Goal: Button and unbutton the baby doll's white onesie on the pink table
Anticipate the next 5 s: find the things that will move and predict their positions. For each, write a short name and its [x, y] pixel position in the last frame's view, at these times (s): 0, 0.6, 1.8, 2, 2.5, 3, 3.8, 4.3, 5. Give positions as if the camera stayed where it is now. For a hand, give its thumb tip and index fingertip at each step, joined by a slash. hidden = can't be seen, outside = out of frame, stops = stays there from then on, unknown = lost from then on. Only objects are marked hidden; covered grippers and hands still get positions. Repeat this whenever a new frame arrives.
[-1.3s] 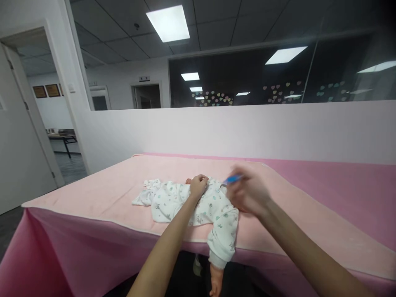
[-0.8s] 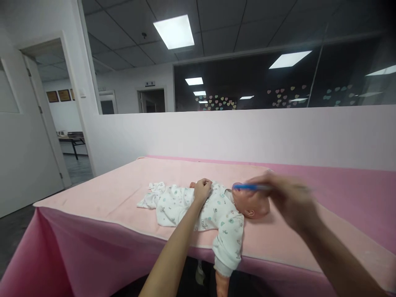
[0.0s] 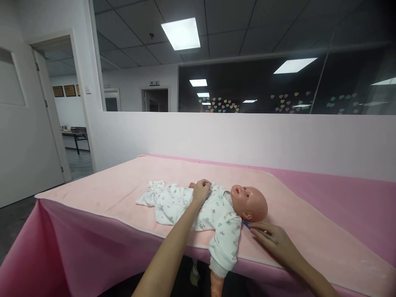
left hand: [209, 184]/[212, 186] [209, 185]/[212, 186] [213, 191]/[217, 192] [214, 195]/[219, 198] [219, 200]/[222, 200] [217, 198]/[222, 198] stops
right hand: [253, 230]/[247, 228] [257, 237]/[246, 226] [222, 201]/[214, 199] [225, 201]/[217, 198] [225, 202]/[217, 199] [223, 202]/[218, 197] stops

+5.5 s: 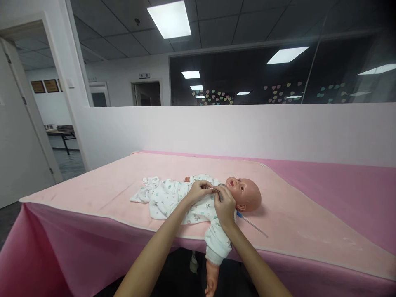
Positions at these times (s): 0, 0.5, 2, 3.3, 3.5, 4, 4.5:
glass thermometer: [212, 188] [215, 188] [209, 189] [207, 197] [207, 198] [208, 196] [206, 195]
left hand: [214, 191]/[214, 190] [214, 190]/[215, 190] [203, 190]/[205, 190] [198, 200]/[200, 200] [199, 200]/[200, 200] [199, 197]/[201, 196] [202, 198]/[203, 195]

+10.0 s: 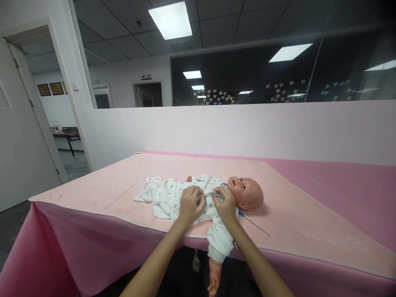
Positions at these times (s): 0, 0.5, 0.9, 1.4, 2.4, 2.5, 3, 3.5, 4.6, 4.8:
left hand: [203, 197]/[204, 197] [201, 195]/[204, 193] [203, 196]/[205, 196] [206, 197]/[206, 195] [205, 198]/[208, 195] [204, 198]/[207, 196] [203, 196]/[207, 193] [205, 198]/[207, 194] [201, 195]/[201, 195] [193, 194]/[194, 195]

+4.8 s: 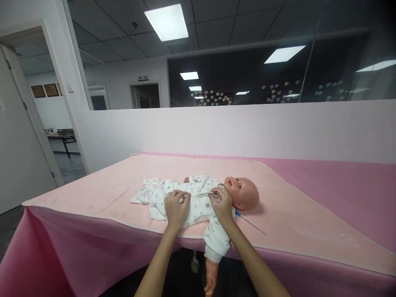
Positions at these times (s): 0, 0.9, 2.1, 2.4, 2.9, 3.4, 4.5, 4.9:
left hand: [190, 195]/[191, 197] [186, 205]/[187, 205] [185, 203]/[187, 203] [188, 205]/[187, 202] [181, 204]/[183, 203] [205, 184]/[206, 185] [204, 171]/[201, 171] [207, 174]/[205, 174]
right hand: [213, 195]/[211, 195] [213, 196]/[210, 196] [213, 195]/[211, 196] [213, 195]/[211, 196] [213, 195]/[211, 196] [238, 211]/[239, 205] [208, 184]/[204, 188] [197, 173]/[200, 167]

